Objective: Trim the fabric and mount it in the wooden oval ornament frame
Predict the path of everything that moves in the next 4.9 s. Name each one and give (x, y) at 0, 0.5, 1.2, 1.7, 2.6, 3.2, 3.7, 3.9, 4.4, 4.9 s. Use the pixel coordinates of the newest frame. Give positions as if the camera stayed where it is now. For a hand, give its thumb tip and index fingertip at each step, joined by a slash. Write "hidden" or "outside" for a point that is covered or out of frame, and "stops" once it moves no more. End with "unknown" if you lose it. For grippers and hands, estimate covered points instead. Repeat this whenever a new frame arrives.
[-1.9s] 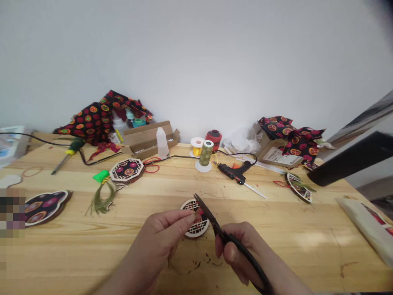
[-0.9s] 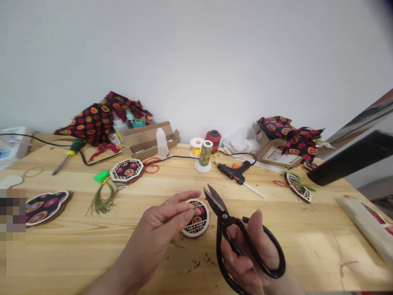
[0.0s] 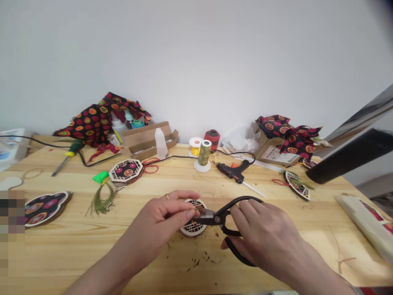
black-handled scissors: (227, 223) (225, 226) (261, 229) (288, 226) stops
short olive-green cord: (197, 212) (197, 214) (154, 180) (166, 185) (189, 196) (184, 194) (188, 197) (189, 199) (181, 194) (182, 196)
left hand: (196, 210)/(206, 216) (198, 211)/(207, 219) (152, 183)/(157, 181) (167, 186)/(170, 190) (192, 203)/(194, 207) (185, 199)/(190, 203) (191, 203)/(195, 208) (191, 202)/(198, 207) (184, 198)/(190, 206) (186, 199)/(189, 206)
right hand: (228, 229)/(238, 225) (226, 231)/(235, 229) (269, 236)/(268, 229) (298, 227)/(287, 216) (201, 209)/(195, 211) (286, 185)/(291, 180) (210, 209)/(204, 211) (203, 210)/(196, 212) (243, 196)/(243, 203) (262, 183)/(255, 186)

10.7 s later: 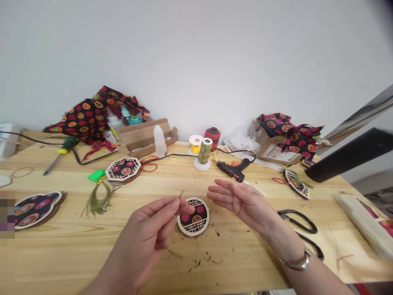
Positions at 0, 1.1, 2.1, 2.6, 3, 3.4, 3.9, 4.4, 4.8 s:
short olive-green cord: (181, 194) (182, 196) (184, 196) (184, 197) (185, 198) (207, 187) (196, 182) (201, 181) (209, 190)
left hand: (183, 202)/(185, 205) (185, 204)/(188, 208) (185, 202)/(191, 211) (185, 204)/(190, 211) (187, 205)/(191, 210) (206, 189)/(213, 184) (196, 182)/(199, 185) (200, 185)/(200, 182) (207, 198)/(212, 195)
right hand: (233, 184)/(219, 183) (260, 168)/(224, 187) (233, 194)/(226, 187) (221, 208)/(212, 208) (214, 206)/(213, 211) (217, 179)/(215, 190) (230, 164)/(227, 172) (211, 179)/(207, 190) (218, 175)/(222, 186)

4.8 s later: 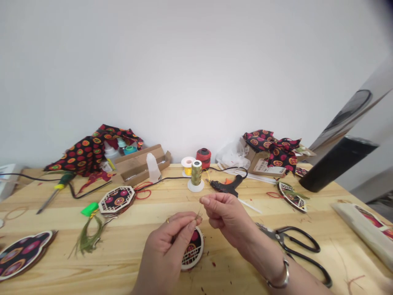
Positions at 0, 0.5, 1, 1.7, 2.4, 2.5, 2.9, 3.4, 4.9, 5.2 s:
short olive-green cord: (198, 216) (197, 218) (187, 208) (190, 214) (192, 216) (192, 216) (191, 213) (191, 214) (194, 220) (195, 221)
left hand: (195, 224)/(201, 221) (196, 226)/(200, 221) (188, 210)/(192, 210) (190, 217)/(192, 231) (189, 220)/(189, 237) (190, 220)/(190, 236) (190, 219)/(192, 226) (190, 217)/(194, 222) (195, 223)/(198, 230) (195, 225)/(196, 240)
right hand: (203, 200)/(210, 210) (206, 195)/(209, 201) (189, 223)/(191, 220) (192, 214)/(195, 214) (191, 215)/(194, 215) (191, 215)/(194, 216) (194, 212)/(197, 215) (190, 222)/(191, 221) (195, 224)/(193, 215) (194, 225)/(193, 216)

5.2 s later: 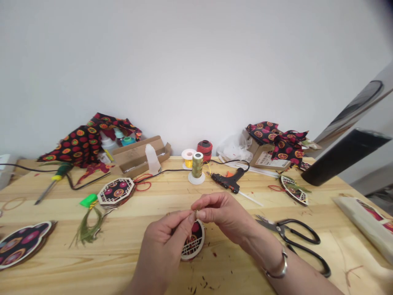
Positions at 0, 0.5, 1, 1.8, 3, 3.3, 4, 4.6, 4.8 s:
left hand: (196, 218)/(198, 232) (195, 216)/(191, 238) (194, 213)/(197, 221) (194, 214)/(197, 229) (197, 216)/(200, 218) (199, 217)/(201, 222) (197, 213)/(201, 217) (202, 221)/(204, 238) (198, 220)/(203, 221)
right hand: (196, 218)/(194, 209) (199, 207)/(200, 199) (195, 217)/(200, 216) (197, 209)/(201, 210) (196, 217)/(194, 207) (195, 214)/(200, 214) (202, 202)/(209, 207) (201, 204)/(208, 210) (208, 191)/(202, 199)

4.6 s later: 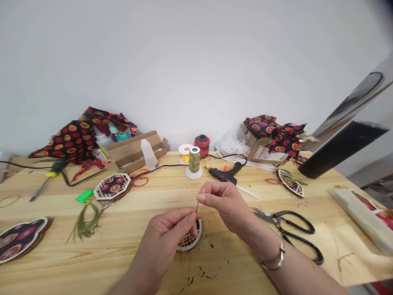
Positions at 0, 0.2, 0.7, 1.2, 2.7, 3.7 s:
short olive-green cord: (197, 206) (196, 205) (184, 194) (183, 202) (188, 205) (190, 211)
left hand: (197, 214)/(200, 230) (194, 213)/(199, 214) (186, 200)/(186, 190) (176, 194)/(174, 179) (147, 193)/(145, 180) (188, 219)/(197, 213)
right hand: (196, 197)/(203, 203) (203, 185)/(197, 193) (191, 206)/(178, 205) (188, 208)/(191, 214) (193, 205)/(196, 213) (192, 212)/(190, 219)

